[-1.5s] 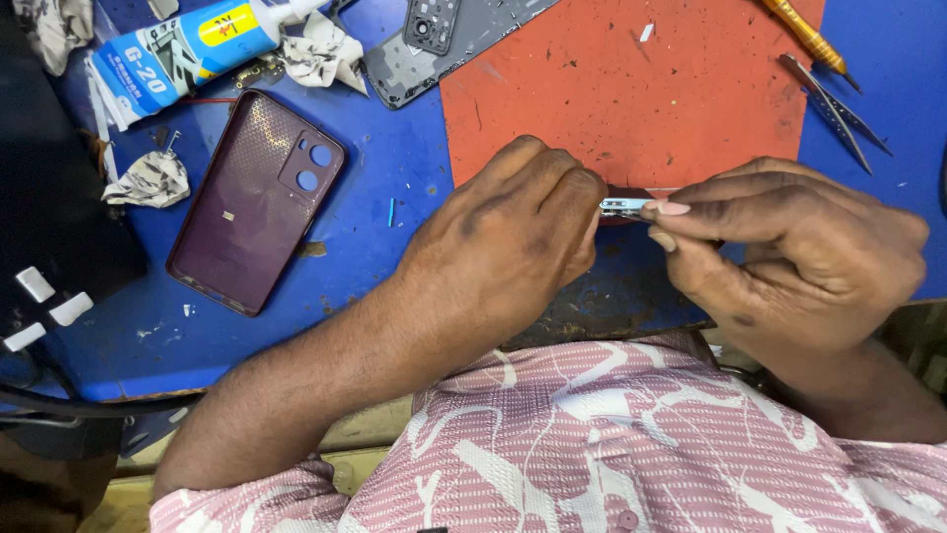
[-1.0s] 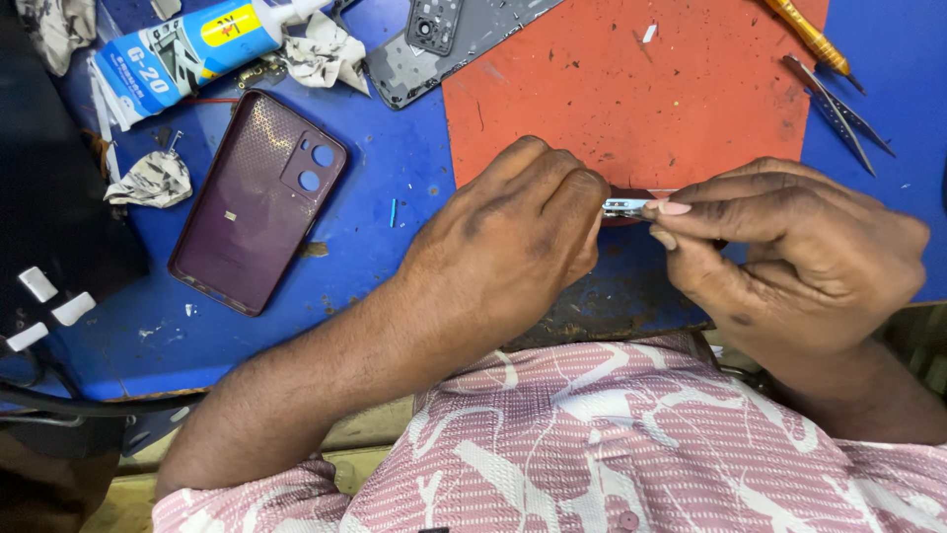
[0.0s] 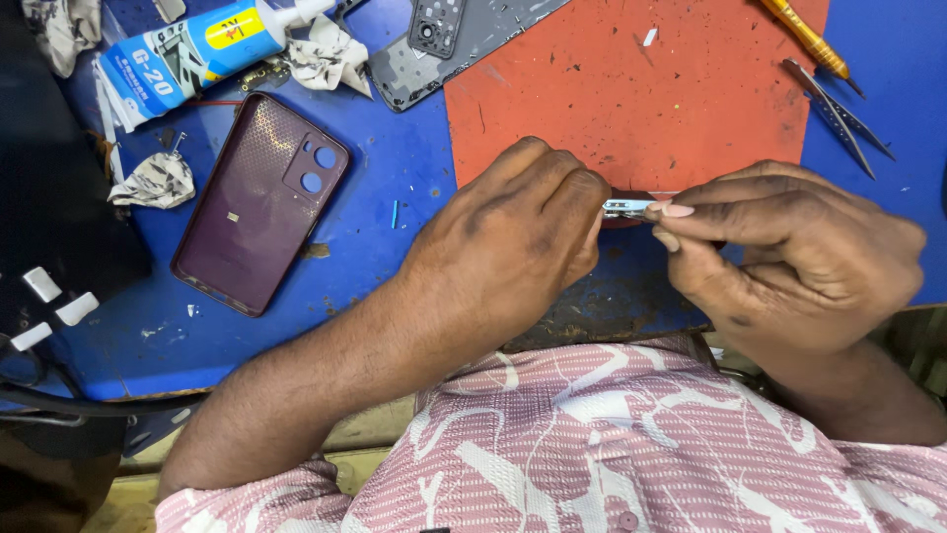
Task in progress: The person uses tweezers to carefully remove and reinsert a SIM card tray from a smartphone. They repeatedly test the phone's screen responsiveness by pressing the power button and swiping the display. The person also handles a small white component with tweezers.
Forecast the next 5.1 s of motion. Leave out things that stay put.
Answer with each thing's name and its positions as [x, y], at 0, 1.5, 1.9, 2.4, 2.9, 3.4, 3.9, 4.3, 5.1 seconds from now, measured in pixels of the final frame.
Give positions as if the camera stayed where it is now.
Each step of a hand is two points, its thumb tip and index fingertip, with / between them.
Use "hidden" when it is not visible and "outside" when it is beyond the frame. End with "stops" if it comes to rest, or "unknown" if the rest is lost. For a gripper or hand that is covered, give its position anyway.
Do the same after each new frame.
right hand: [655, 217]/[684, 204] [657, 220]/[684, 212] [655, 232]/[682, 225] stops

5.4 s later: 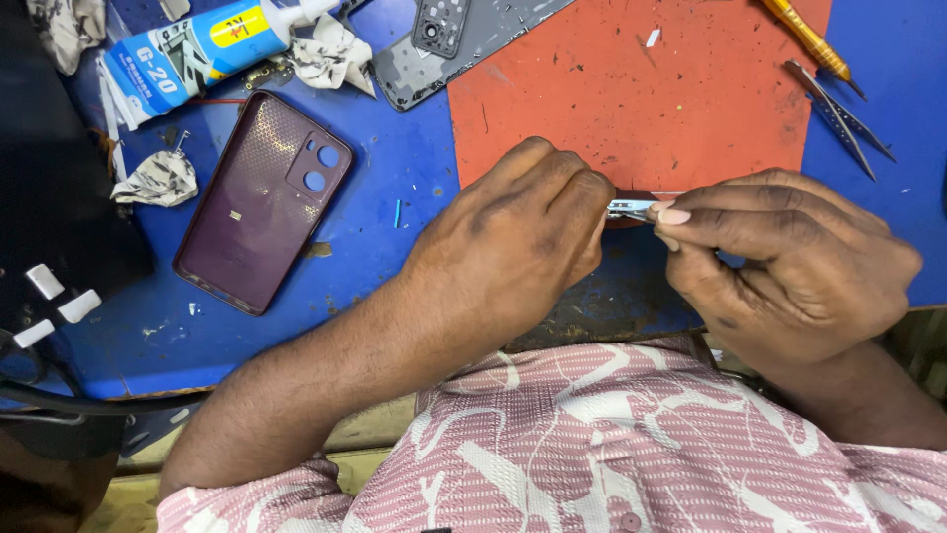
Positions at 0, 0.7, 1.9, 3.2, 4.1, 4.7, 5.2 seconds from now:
scalpel blade: [642, 218] [644, 215] [648, 216] [647, 213] [668, 217] [650, 224] [649, 224]
right hand: [659, 223]/[690, 221] [656, 221]/[691, 216] [674, 220]/[703, 218] [659, 207]/[691, 209] [691, 218]/[737, 211] [690, 218]/[689, 217] [682, 216]/[688, 214]

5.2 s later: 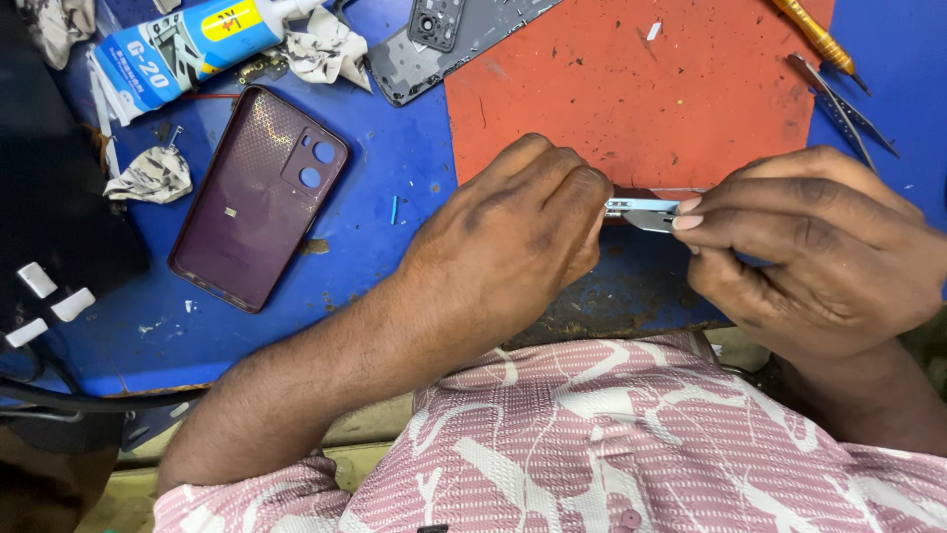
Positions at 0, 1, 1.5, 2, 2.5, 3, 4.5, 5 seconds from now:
light blue opened smartphone: [651, 204] [657, 202] [684, 193] [663, 201] [634, 195] [634, 196] [624, 198] [637, 195]
scalpel blade: [657, 222] [706, 214] [753, 146] stops
metal tweezers: [839, 107] [839, 107] [860, 104] [876, 254] [818, 249] [825, 268] [788, 310] [820, 257]
right hand: [692, 214]/[699, 213] [746, 209]/[740, 206] [853, 147]/[867, 152] [794, 270]/[770, 230] [709, 234]/[713, 243] [692, 264]/[715, 235] [708, 285]/[671, 236] [717, 240]/[733, 220]

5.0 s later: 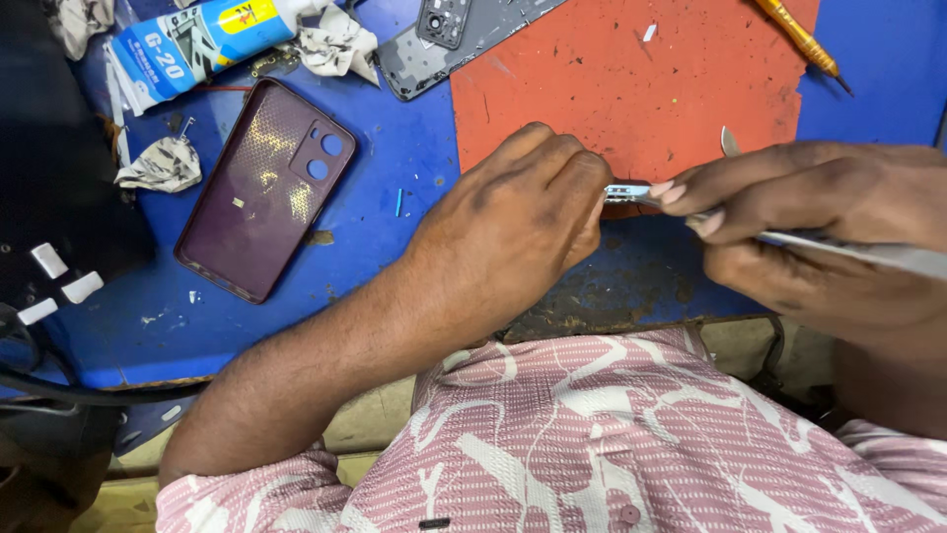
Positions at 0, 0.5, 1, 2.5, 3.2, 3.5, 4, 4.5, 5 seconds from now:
light blue opened smartphone: [632, 191] [641, 188] [639, 189] [642, 186] [668, 185] [684, 186] [688, 187] [681, 191] [658, 192]
metal tweezers: [799, 241] [758, 285] [754, 282] [759, 272] [861, 208] [895, 65] [893, 65] [853, 170] [764, 283]
left hand: [596, 216]/[583, 196] [600, 214]/[591, 191] [599, 217]/[589, 193] [597, 217]/[592, 190] [598, 211]/[593, 190] [604, 210]/[602, 184] [606, 209]/[606, 191] [601, 221]/[600, 190] [597, 220]/[591, 196]
right hand: [708, 235]/[722, 215] [659, 246]/[698, 236] [648, 247]/[691, 228] [651, 234]/[694, 221] [753, 193]/[812, 175] [811, 75]/[854, 69] [790, 79]/[811, 73] [824, 185]/[856, 171] [682, 260]/[703, 252]

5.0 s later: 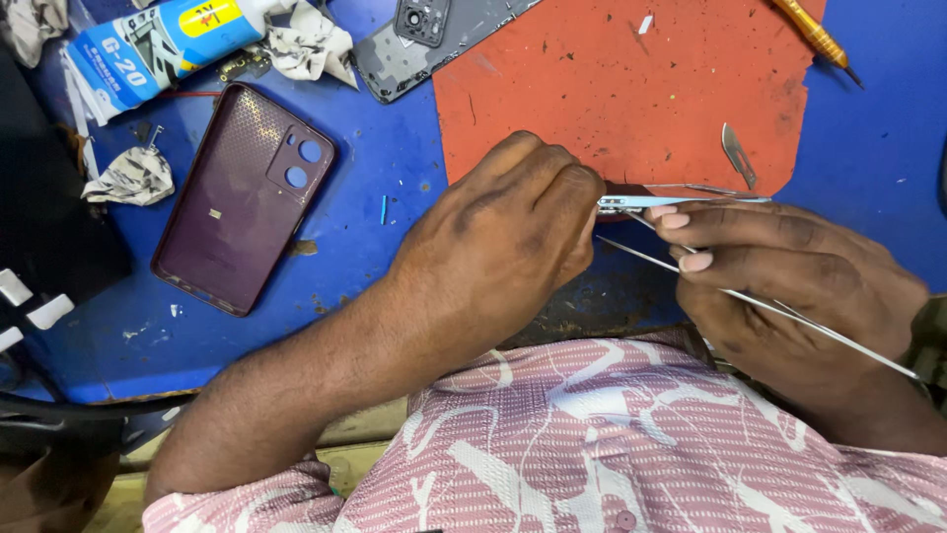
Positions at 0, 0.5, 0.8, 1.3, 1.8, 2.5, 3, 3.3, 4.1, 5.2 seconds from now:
right hand: [680, 271]/[703, 267] [669, 266]/[699, 260] [669, 260]/[699, 263] [664, 261]/[695, 262] [665, 260]/[700, 260] [669, 259]/[706, 256] [665, 256]/[697, 254] [670, 251]/[703, 252] [670, 261]/[705, 255] [676, 257]/[703, 250]

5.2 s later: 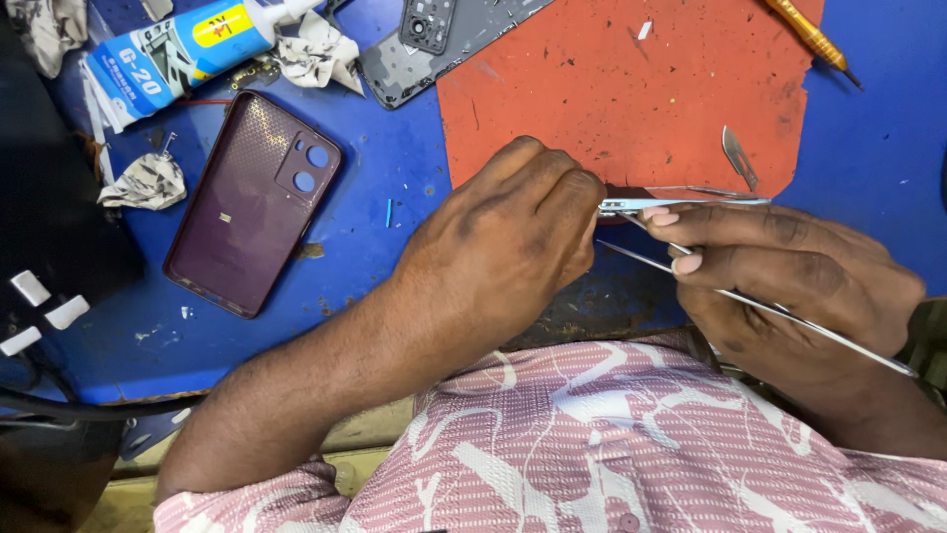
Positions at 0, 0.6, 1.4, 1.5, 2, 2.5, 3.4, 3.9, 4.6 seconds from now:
light blue opened smartphone: [657, 203] [665, 211] [699, 232] [691, 238] [572, 207] [581, 231] stops
scalpel blade: [738, 158] [738, 158] [738, 158] [738, 158] [738, 158] [738, 158] [738, 158] [738, 158] [760, 168]
metal tweezers: [764, 306] [869, 221] outside outside [902, 178] [851, 109] [885, 149] [834, 90] [829, 123]
left hand: [589, 235]/[586, 210] [588, 236]/[584, 214] [594, 242]/[596, 207] [575, 245]/[583, 212] [520, 268]/[534, 235] [419, 246]/[416, 220] [35, 219]/[18, 224] [495, 267]/[487, 247] [604, 129]/[596, 59]
right hand: [673, 260]/[699, 253] [866, 225]/[858, 220] [920, 181]/outside [927, 178]/outside [860, 179]/[890, 177] [894, 171]/[860, 146] [906, 156]/[893, 133] [886, 139]/[882, 115] [768, 177]/[804, 171]

